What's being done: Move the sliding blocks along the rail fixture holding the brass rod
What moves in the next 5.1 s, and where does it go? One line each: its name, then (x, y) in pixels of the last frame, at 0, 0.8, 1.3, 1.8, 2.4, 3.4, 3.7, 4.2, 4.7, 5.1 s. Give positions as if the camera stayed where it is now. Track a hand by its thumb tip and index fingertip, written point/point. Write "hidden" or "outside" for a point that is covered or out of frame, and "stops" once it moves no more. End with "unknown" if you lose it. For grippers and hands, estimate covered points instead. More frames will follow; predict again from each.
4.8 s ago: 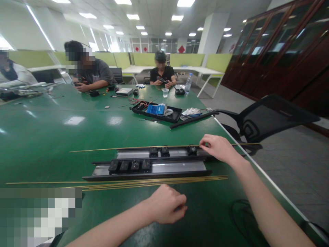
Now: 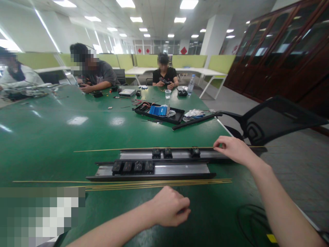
right hand: (215, 147)/(216, 149) (217, 147)/(217, 149) (219, 147)/(218, 148) (220, 147)/(219, 148) (223, 148)/(223, 148) (229, 148)/(229, 148) (231, 148)/(231, 148) (236, 148)/(238, 147) (241, 148)/(242, 147) (243, 147)/(245, 147)

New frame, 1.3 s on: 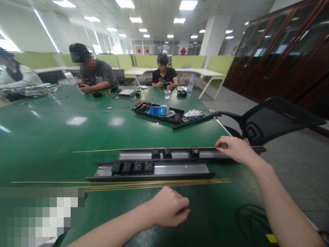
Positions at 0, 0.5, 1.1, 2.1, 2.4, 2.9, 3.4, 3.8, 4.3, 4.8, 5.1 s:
right hand: (218, 147)/(217, 148) (219, 147)/(219, 148) (222, 148)/(222, 148) (228, 148)/(228, 148) (230, 148)/(230, 148) (235, 148)/(237, 147) (240, 148)/(241, 147) (242, 147)/(243, 147) (244, 147)/(247, 148) (248, 146)/(252, 147) (249, 146)/(254, 147)

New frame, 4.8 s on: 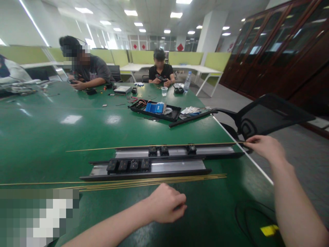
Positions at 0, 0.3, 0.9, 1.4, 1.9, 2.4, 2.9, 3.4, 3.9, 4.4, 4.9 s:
right hand: (243, 142)/(247, 143) (245, 142)/(249, 143) (247, 141)/(252, 142) (250, 141)/(255, 142) (251, 141)/(257, 141) (253, 140)/(260, 142) (256, 140)/(265, 141) (257, 140)/(267, 142) (257, 141)/(266, 143) stops

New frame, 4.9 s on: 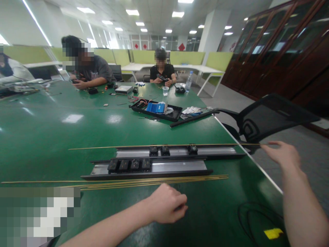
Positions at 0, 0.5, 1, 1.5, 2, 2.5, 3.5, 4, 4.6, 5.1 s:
right hand: (260, 144)/(268, 144) (266, 143)/(273, 139) (242, 132)/(241, 130) (201, 145)/(198, 147) (200, 145)/(197, 147) (201, 145)/(197, 147) (201, 145)/(198, 147) (203, 145)/(201, 147) (205, 145)/(203, 147) (206, 145)/(204, 147)

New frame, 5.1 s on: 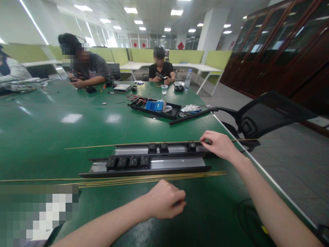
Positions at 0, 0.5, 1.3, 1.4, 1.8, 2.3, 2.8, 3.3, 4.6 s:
right hand: (204, 142)/(202, 143) (205, 142)/(203, 143) (206, 142)/(205, 143) (206, 142)/(205, 143) (207, 142)/(206, 143) (208, 141)/(207, 143) (211, 142)/(209, 143) (213, 142)/(209, 142) (216, 142)/(215, 142)

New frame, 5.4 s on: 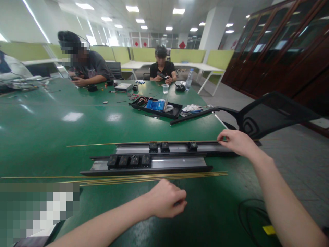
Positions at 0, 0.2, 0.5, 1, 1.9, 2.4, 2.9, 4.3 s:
right hand: (220, 141)/(219, 141) (220, 141)/(219, 141) (221, 141)/(220, 141) (221, 141)/(222, 141) (223, 141)/(223, 141) (226, 141)/(225, 141) (227, 141)/(227, 141) (232, 141)/(233, 142)

